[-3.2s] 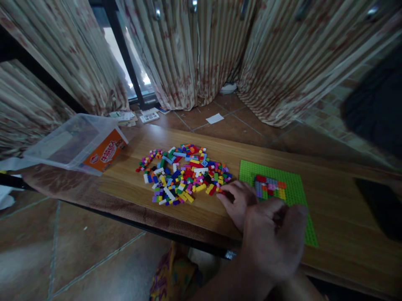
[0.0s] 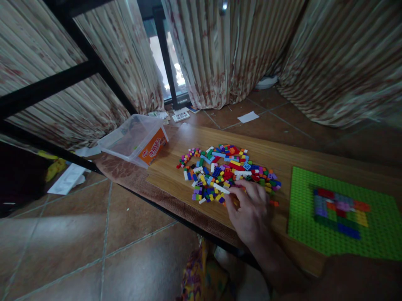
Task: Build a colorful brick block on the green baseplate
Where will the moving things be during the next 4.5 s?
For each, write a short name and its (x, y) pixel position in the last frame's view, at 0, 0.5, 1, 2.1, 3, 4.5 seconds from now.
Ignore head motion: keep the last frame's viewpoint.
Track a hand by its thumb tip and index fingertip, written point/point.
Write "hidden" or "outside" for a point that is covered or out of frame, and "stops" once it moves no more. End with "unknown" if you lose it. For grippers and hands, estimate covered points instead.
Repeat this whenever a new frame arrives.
long white brick: (221, 189) (245, 182) hidden (245, 178) stops
right hand: (229, 194)/(228, 194) (248, 187)/(253, 187) (260, 194)/(255, 189) (231, 205)/(229, 198) (263, 208)/(259, 200) (291, 203)/(282, 193)

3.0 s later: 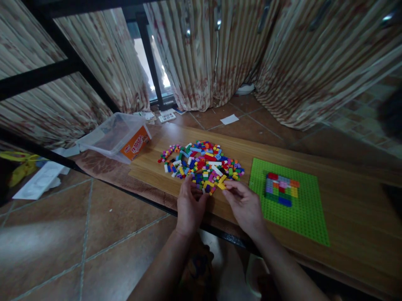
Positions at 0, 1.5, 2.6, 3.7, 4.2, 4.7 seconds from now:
small lilac brick: hidden (239, 177) (262, 174) (240, 182) (241, 181) (244, 182)
small lime green brick: hidden (234, 175) (253, 176) hidden hidden (233, 170)
left hand: (206, 193)/(193, 175) (234, 181)/(235, 173) (256, 164)/(252, 185) (212, 172)/(208, 172) (205, 172)/(208, 169) (233, 176)/(234, 171)
right hand: (226, 190)/(224, 184) (240, 181)/(236, 175) (261, 178)/(258, 175) (241, 184)/(238, 177) (243, 184)/(238, 177) (243, 183)/(239, 173)

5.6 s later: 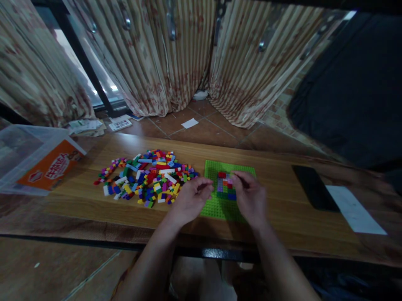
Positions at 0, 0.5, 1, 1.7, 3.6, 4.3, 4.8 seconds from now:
left hand: (214, 188)/(216, 186) (217, 188)/(219, 186) (219, 189)/(221, 188) (217, 190)/(220, 192) (194, 178)/(198, 175) (165, 182)/(166, 180) (184, 172)/(182, 171)
right hand: (234, 177)/(230, 175) (245, 180)/(242, 180) (241, 181)/(236, 182) (239, 178)/(235, 181) (244, 172)/(244, 170) (238, 172)/(236, 171) (237, 171)/(235, 169)

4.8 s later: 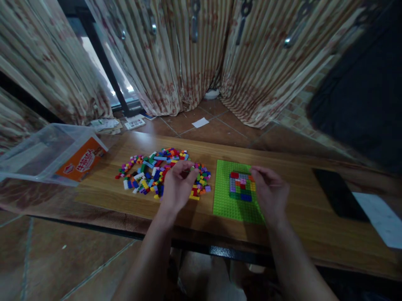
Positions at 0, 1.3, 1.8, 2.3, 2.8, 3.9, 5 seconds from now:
left hand: (199, 170)/(197, 168) (233, 191)/(235, 194) (232, 193)/(235, 195) (232, 192)/(235, 195) (231, 193)/(234, 194) (175, 177)/(183, 170) (233, 177)/(231, 176)
right hand: (253, 171)/(250, 169) (255, 184)/(254, 185) (252, 182)/(250, 183) (252, 181)/(251, 182) (250, 180)/(249, 184) (245, 180)/(243, 172) (243, 184)/(241, 176)

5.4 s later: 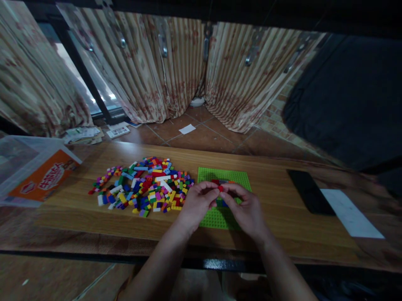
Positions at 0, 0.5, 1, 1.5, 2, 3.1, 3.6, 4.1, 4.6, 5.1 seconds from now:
small red brick: (221, 188) (236, 188) hidden hidden hidden hidden hidden hidden hidden hidden
left hand: (222, 189)/(220, 191) (215, 190)/(217, 190) (216, 193)/(219, 192) (215, 194)/(217, 193) (216, 197)/(218, 191) (219, 196)/(221, 189) (175, 179)/(179, 174) (137, 186)/(140, 180) (171, 181)/(174, 176) (170, 178)/(173, 177)
right hand: (221, 194)/(219, 190) (239, 190)/(237, 188) (233, 190)/(233, 190) (236, 187)/(234, 191) (234, 186)/(233, 190) (247, 182)/(245, 189) (247, 181)/(244, 187) unknown

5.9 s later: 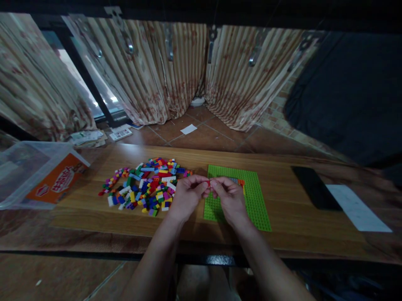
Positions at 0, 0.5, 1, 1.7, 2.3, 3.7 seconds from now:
small red brick: (209, 182) (190, 174) (200, 180) (228, 184) hidden hidden
left hand: (213, 183)/(212, 184) (192, 175)/(191, 170) (202, 180)/(201, 174) (223, 188)/(223, 181) (227, 197)/(230, 193) (225, 200)/(229, 194)
right hand: (212, 181)/(210, 185) (202, 188)/(198, 188) (209, 185)/(205, 178) (237, 185)/(236, 182) (244, 187)/(245, 185) (243, 184)/(246, 181)

